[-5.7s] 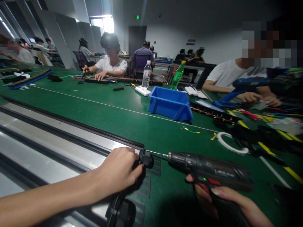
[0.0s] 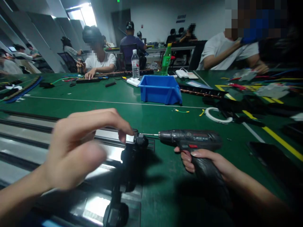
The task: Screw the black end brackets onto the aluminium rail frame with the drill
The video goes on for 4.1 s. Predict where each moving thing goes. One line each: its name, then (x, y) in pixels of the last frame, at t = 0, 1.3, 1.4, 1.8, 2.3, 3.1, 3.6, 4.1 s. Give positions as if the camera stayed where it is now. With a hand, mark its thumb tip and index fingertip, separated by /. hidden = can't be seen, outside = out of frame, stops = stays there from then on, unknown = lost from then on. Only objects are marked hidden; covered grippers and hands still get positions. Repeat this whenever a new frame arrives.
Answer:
black cordless drill: (193, 143) (194, 142) (193, 142) (193, 142) (194, 141) (197, 142) (247, 168) outside

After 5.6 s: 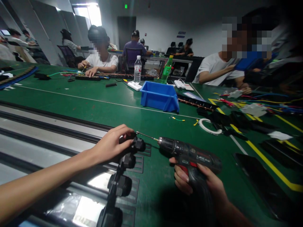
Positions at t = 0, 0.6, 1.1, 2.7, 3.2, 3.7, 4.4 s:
black cordless drill: (194, 161) (190, 162) (190, 161) (192, 160) (193, 160) (195, 159) (204, 171)
left hand: (133, 140)/(136, 135) (134, 140)/(134, 141) (132, 137)/(132, 140) unknown
right hand: (196, 161)/(174, 159) (195, 165)/(173, 163) (195, 166)/(174, 164) (196, 164)/(178, 161) (196, 163)/(178, 161) (198, 162)/(178, 159) (210, 184)/(185, 172)

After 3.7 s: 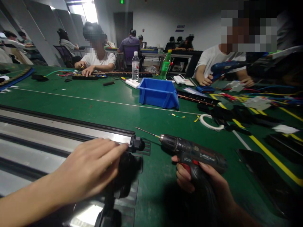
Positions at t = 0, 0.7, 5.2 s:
black cordless drill: (196, 157) (205, 169) hidden
left hand: (116, 156)/(126, 148) (128, 148)/(136, 140) (129, 149)/(122, 151)
right hand: (199, 160)/(177, 158) (212, 183)/(185, 171) unknown

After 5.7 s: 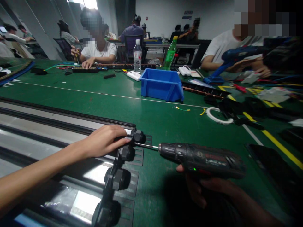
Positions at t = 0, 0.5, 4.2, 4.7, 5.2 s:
left hand: (129, 141)/(122, 143) (129, 141)/(122, 143) (112, 140)/(107, 138) stops

